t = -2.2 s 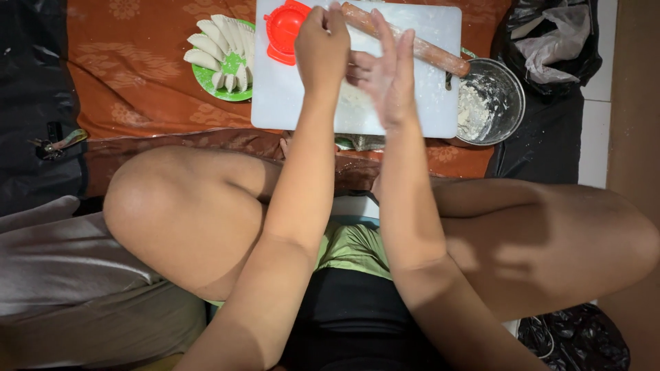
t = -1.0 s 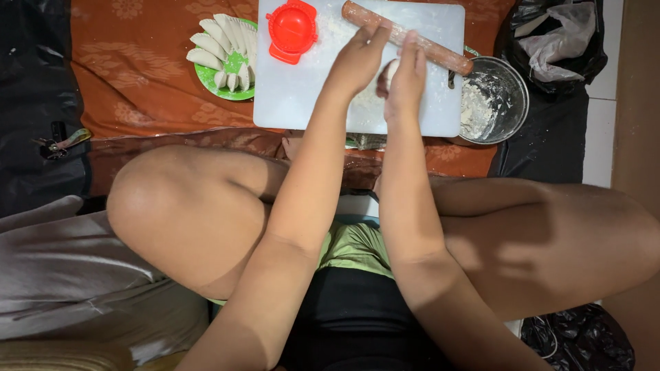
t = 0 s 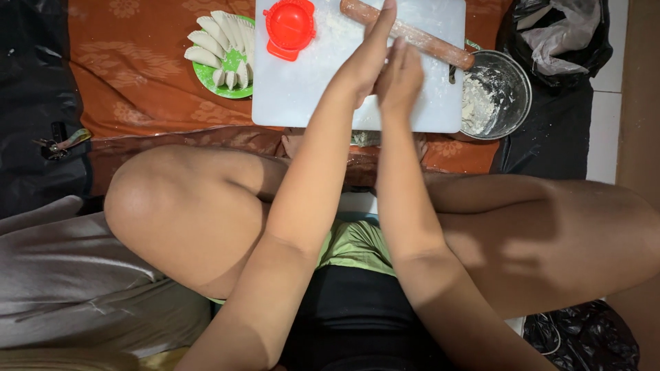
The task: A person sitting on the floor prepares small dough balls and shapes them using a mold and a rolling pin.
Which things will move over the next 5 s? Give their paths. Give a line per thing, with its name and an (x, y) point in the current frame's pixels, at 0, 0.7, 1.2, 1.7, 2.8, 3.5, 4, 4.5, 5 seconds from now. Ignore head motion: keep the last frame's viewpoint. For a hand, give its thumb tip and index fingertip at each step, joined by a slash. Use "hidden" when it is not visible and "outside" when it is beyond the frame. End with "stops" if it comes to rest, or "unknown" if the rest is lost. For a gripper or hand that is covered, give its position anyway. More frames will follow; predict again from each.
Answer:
white dough ball: hidden hidden (370, 52) (411, 59) hidden hidden hidden (391, 71) (401, 70)
left hand: (387, 10)/(391, 7) (334, 21)/(338, 31) (352, 10)/(380, 53) (384, 11)/(377, 27) (379, 10)/(381, 20) (336, 9)/(349, 34) (363, 15)/(368, 43) (375, 17)/(362, 24) (329, 18)/(337, 42)
right hand: (403, 40)/(386, 59) (405, 34)/(383, 7) (388, 50)/(360, 33) (400, 39)/(411, 57) (410, 48)/(390, 66) (394, 50)/(371, 41) (383, 54)/(361, 48) (380, 50)/(388, 69) (411, 39)/(374, 18)

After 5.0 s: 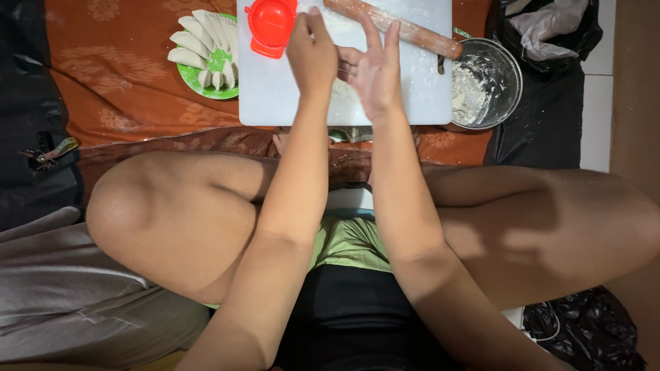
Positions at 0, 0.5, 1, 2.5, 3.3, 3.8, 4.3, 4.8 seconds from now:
white dough ball: (390, 62) (400, 60) (410, 57) (378, 70) (393, 76) (402, 80) hidden hidden
left hand: (314, 12)/(324, 36) (342, 6)/(352, 14) (352, 7)/(369, 16) (356, 24)/(363, 22) (354, 25)/(362, 51) (357, 22)/(367, 38) (315, 17)/(319, 31) (336, 34)/(339, 54)
right hand: (398, 30)/(361, 10) (371, 54)/(348, 47) (402, 29)/(400, 51) (390, 37)/(387, 50) (369, 64)/(355, 49) (380, 55)/(400, 55) (369, 36)/(347, 21) (354, 57)/(341, 63)

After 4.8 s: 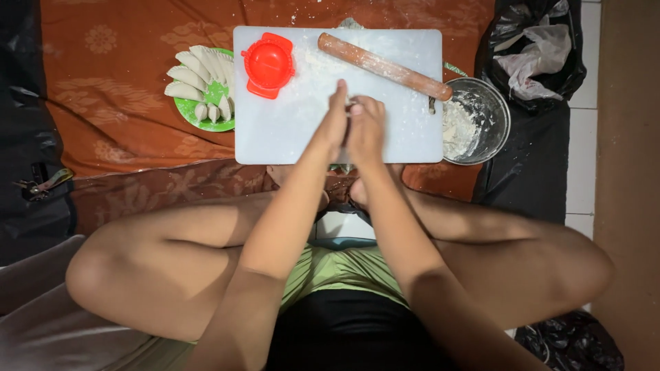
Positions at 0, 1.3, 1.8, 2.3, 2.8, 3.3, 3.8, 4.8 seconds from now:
white dough ball: hidden (342, 116) (398, 114) (379, 89) (382, 82) stops
clear plastic bag of flour: (547, 49) (547, 49) (547, 49) (547, 49) (547, 49) (591, 44) (494, 16) (304, 57)
left hand: (340, 80)/(341, 92) (335, 90)/(348, 107) (346, 85)/(359, 87) (306, 71)/(307, 71) (311, 67)/(314, 66) (307, 63)/(309, 62) (338, 78)/(346, 74) (221, 102)/(252, 69)
right hand: (360, 106)/(344, 107) (347, 118)/(337, 104) (381, 99)/(400, 84) (375, 90)/(379, 70) (546, 77)/(585, 60) (622, 39)/(624, 42) (546, 2)/outside (491, 80)/(474, 77)

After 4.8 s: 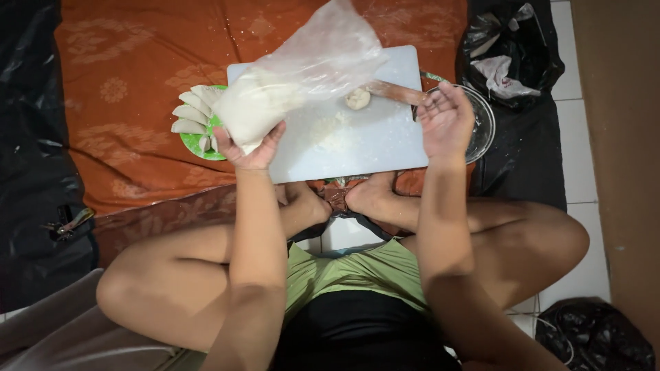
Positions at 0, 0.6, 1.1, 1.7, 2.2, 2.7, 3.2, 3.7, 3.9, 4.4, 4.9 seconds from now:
clear plastic bag of flour: (289, 80) (277, 90) (265, 85) (248, 89) (247, 90) (244, 88) (244, 87) (247, 89) (240, 86) (253, 85) (258, 86)
left hand: (215, 129)/(242, 97) (200, 121)/(234, 84) (205, 121)/(226, 81) (197, 105)/(216, 80) (198, 101)/(217, 75) (197, 104)/(214, 76) (196, 102)/(213, 75) (196, 107)/(211, 76) (197, 102)/(208, 72) (216, 106)/(223, 72) (213, 110)/(227, 76)
right hand: (460, 84)/(444, 83) (458, 89)/(449, 86) (450, 91)/(443, 88) (449, 93)/(441, 89) (450, 92)/(440, 89) (445, 94)/(441, 92) (406, 95)/(415, 80) (371, 120)/(374, 99) (369, 118)/(373, 98) (363, 125)/(364, 108) (363, 97)/(378, 63)

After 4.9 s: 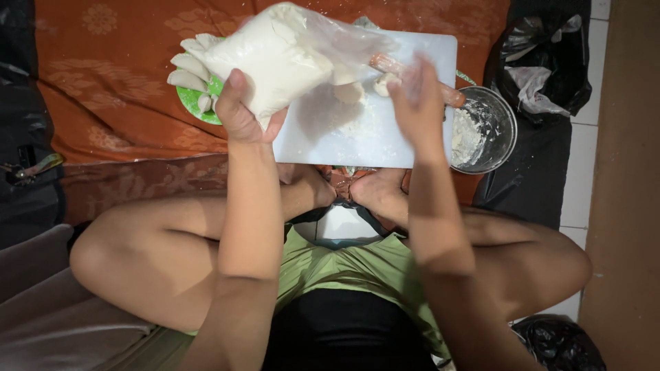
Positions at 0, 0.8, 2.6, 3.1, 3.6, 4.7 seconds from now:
clear plastic bag of flour: (291, 58) (321, 59) outside (623, 46) (559, 60) (563, 53)
left hand: (239, 77)/(256, 40) (264, 95)/(283, 71) (347, 75)/(371, 78) (342, 80)/(365, 80) (342, 70)/(361, 67) (285, 61)/(286, 57)
right hand: (393, 86)/(416, 52) outside outside outside (618, 37)/(620, 38) (388, 89)/(380, 78)

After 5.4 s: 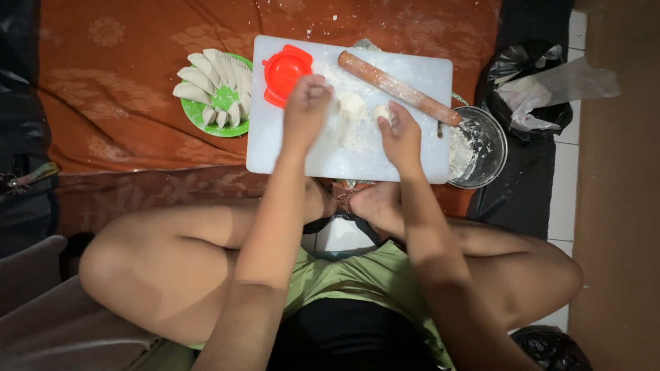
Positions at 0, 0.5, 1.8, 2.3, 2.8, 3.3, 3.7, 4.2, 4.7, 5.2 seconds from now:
white dough ball: (384, 114) hidden (272, 99) (274, 100) (278, 98) (281, 99) stops
wooden rolling pin: (400, 90) (400, 90) (360, 135) (397, 110) (379, 118) (383, 104) (394, 88) stops
left hand: (329, 91)/(327, 82) (330, 82)/(335, 104) (263, 82)/(263, 79) (262, 80)/(261, 77) (264, 77)/(263, 74) (269, 74)/(268, 75) (273, 78)/(273, 80) (267, 77)/(271, 80) (271, 77)/(274, 80) (273, 81)/(275, 82)
right hand: (380, 120)/(391, 105) (389, 119)/(373, 109) (377, 153)/(377, 136) (406, 134)/(412, 116) (387, 137)/(397, 125) (395, 126)/(397, 113) (405, 109)/(404, 91) (336, 133)/(351, 106) (299, 135)/(316, 97) (315, 122)/(330, 91)

